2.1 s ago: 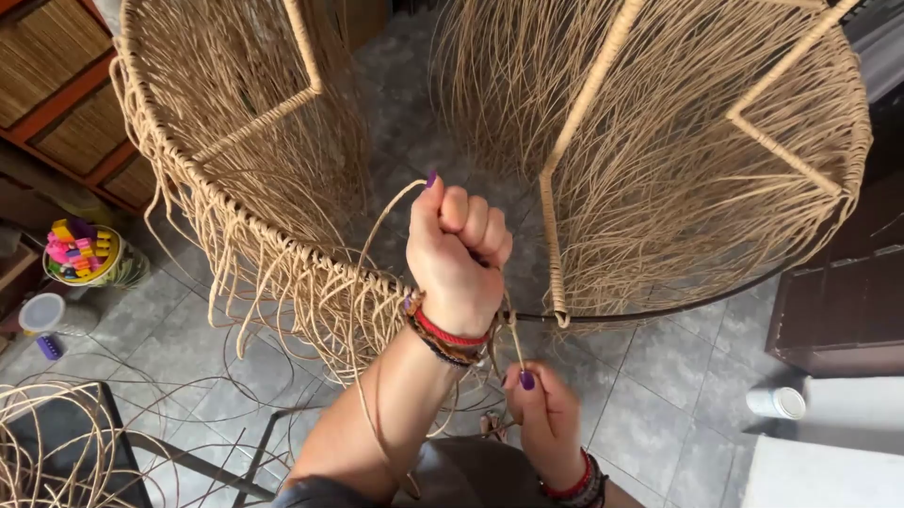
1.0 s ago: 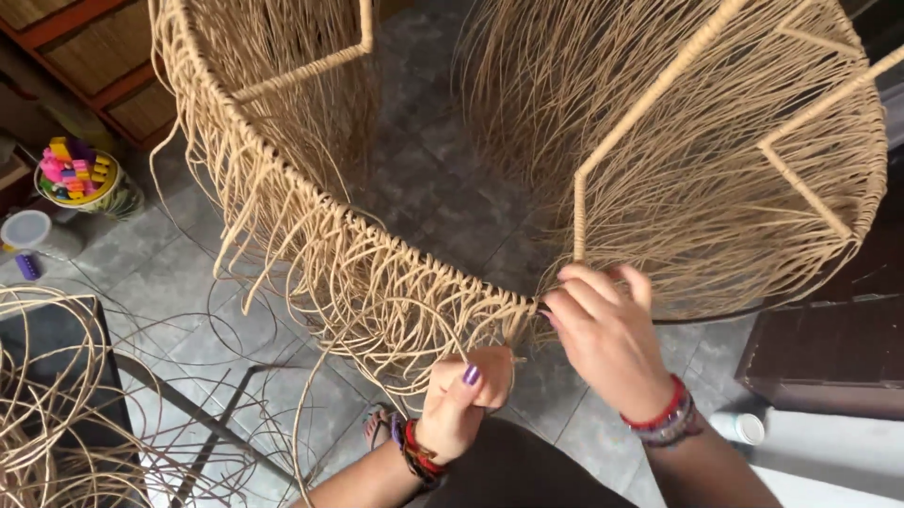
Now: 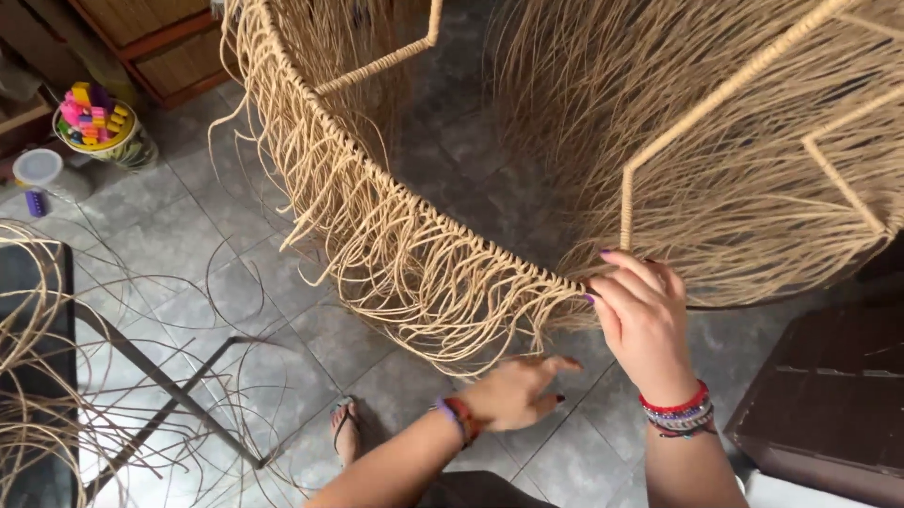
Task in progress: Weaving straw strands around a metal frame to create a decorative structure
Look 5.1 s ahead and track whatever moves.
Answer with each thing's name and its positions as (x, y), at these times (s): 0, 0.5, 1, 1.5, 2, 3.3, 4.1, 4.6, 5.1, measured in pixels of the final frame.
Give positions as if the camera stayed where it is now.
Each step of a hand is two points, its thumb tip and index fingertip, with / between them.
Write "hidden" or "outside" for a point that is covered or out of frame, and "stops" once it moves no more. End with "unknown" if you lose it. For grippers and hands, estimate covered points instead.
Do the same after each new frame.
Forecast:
round metal frame with straw fringe: (572, 120) (567, 111) (499, 101) (480, 107) (66, 224) stops
left hand: (557, 393)/(574, 361) (545, 300)/(534, 283) (569, 329)/(560, 316) (590, 334)/(582, 331) (527, 342)/(482, 238) (52, 463)/(15, 418) outside outside outside
right hand: (590, 293)/(586, 289) (625, 309)/(619, 307) (623, 323)/(622, 314) (619, 326)/(613, 320) (677, 345)/(662, 312) (206, 459)/(157, 430) outside outside (48, 378)/(29, 349)

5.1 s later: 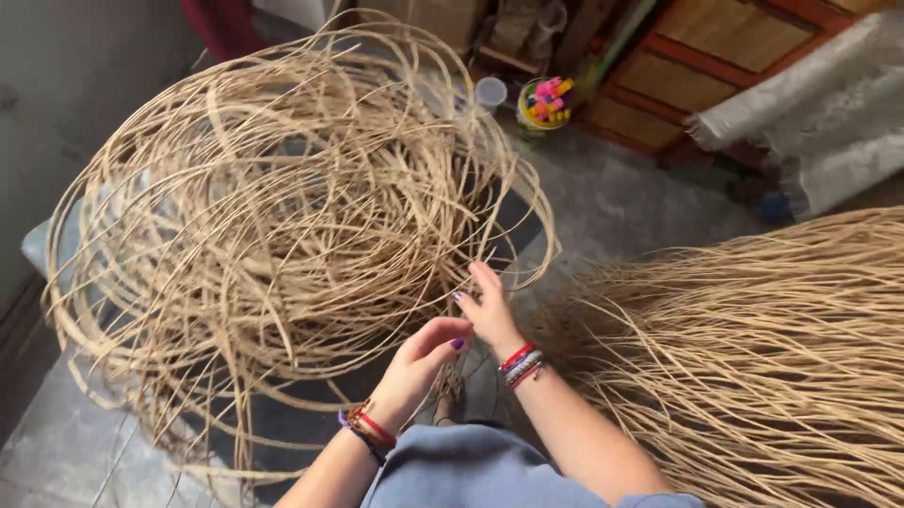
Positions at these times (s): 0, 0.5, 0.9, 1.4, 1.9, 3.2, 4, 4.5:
long straw strand: (476, 282) (556, 287) (592, 307) (630, 447) outside outside outside outside
left hand: (458, 347)/(471, 331) (535, 318)/(573, 306) (600, 330)/(597, 356) (657, 467)/(671, 471) outside outside outside outside
right hand: (463, 295)/(469, 265) (585, 346)/(580, 337) (654, 489)/(651, 459) outside outside outside outside outside

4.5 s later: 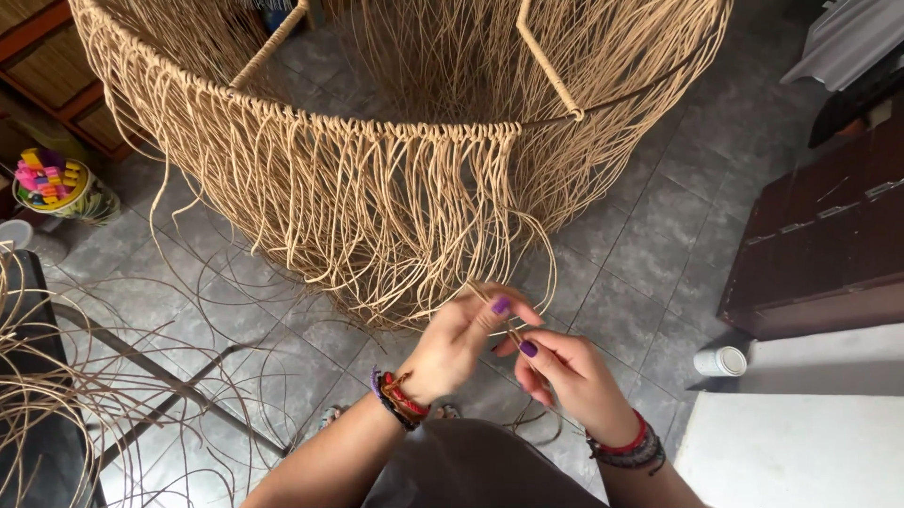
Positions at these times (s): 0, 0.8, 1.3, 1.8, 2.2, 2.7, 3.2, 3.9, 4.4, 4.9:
long straw strand: (510, 332) (541, 356) (510, 344) (480, 313) (488, 278) (539, 212) (526, 204) (490, 135) (556, 174) (569, 154)
left hand: (499, 298)/(535, 318) (522, 367)/(521, 359) (506, 365)/(496, 307) (447, 351)/(438, 287) (417, 293)/(405, 302) (476, 248)/(500, 230) (473, 225)/(472, 222) (551, 201)/(516, 153) (580, 233)/(584, 244) (554, 136)/(547, 120)
right hand: (528, 344)/(505, 358) (560, 366)/(564, 375) (527, 344)/(526, 346) (528, 321)/(524, 326) (568, 286)/(562, 301) (583, 205)/(582, 214) (593, 193)/(593, 194) (536, 111)/(529, 114) (578, 189)/(553, 196) (581, 176)/(582, 159)

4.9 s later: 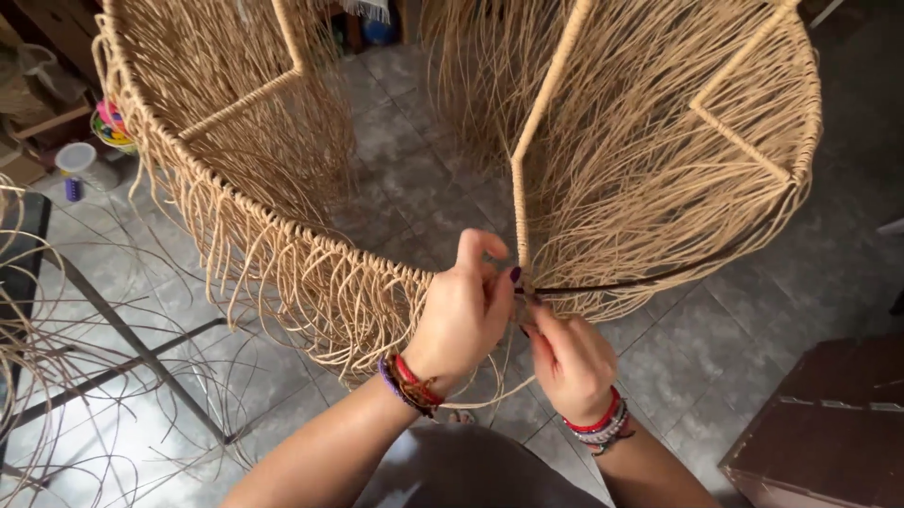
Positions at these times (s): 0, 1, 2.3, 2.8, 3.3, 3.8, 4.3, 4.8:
long straw strand: (520, 299) (511, 315) (479, 328) (475, 321) (465, 330) (455, 265) (432, 240) (425, 227)
left hand: (503, 278)/(500, 259) (461, 309)/(474, 308) (343, 317)/(343, 330) (307, 339)/(334, 319) (463, 320)/(482, 301) (436, 218)/(452, 228) (420, 214)/(429, 258) (411, 178)/(400, 227)
right hand: (534, 323)/(538, 307) (507, 329)/(502, 330) (489, 354)/(485, 355) (488, 348)/(481, 351) (487, 333)/(475, 321) (469, 316)/(468, 306) (456, 308)/(439, 315) (453, 316)/(456, 356)

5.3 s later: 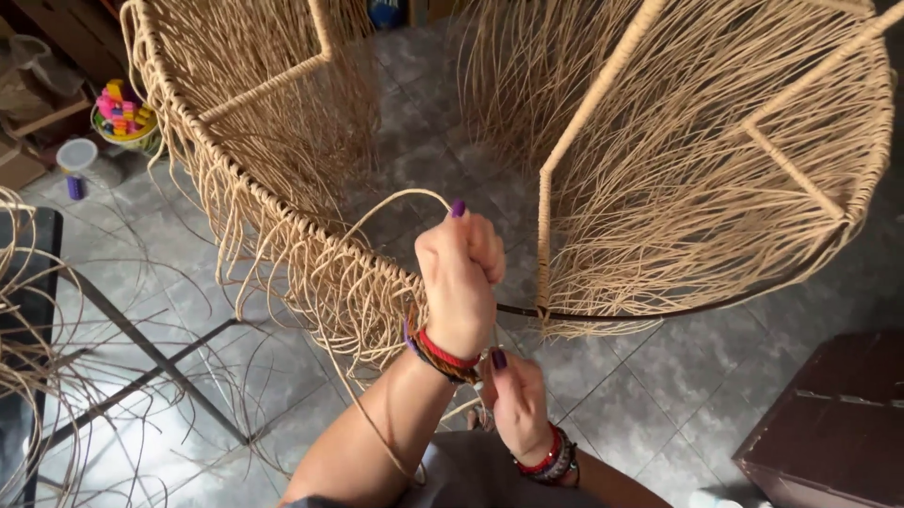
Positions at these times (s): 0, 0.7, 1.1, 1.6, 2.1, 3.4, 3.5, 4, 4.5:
round metal frame with straw fringe: (516, 134) (516, 134) (486, 154) (512, 163) outside stops
long straw strand: (466, 254) (411, 362) (363, 368) (460, 404) (460, 381) hidden hidden hidden hidden
left hand: (466, 219)/(466, 276) (410, 376)/(420, 419) (370, 389)/(409, 403) (445, 400)/(482, 368) (430, 406)/(432, 348) outside outside outside outside
right hand: (499, 358)/(496, 398) (497, 337)/(503, 330) (485, 335)/(506, 342) (492, 332)/(502, 332) (471, 345)/(484, 288) outside outside outside outside

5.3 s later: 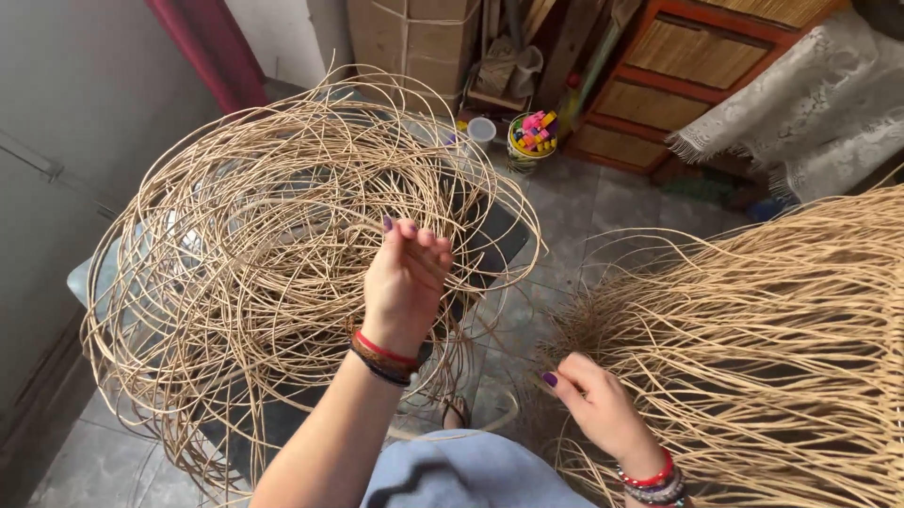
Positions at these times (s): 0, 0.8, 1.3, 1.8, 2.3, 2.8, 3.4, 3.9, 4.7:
long straw strand: (410, 240) (504, 287) (554, 357) (596, 464) outside outside outside outside outside
left hand: (400, 226)/(418, 240) (542, 306)/(556, 340) (575, 372)/(592, 410) (614, 504)/outside outside outside outside outside outside
right hand: (546, 376)/(567, 388) (550, 380)/(538, 357) (584, 441)/(574, 435) outside outside outside outside outside outside

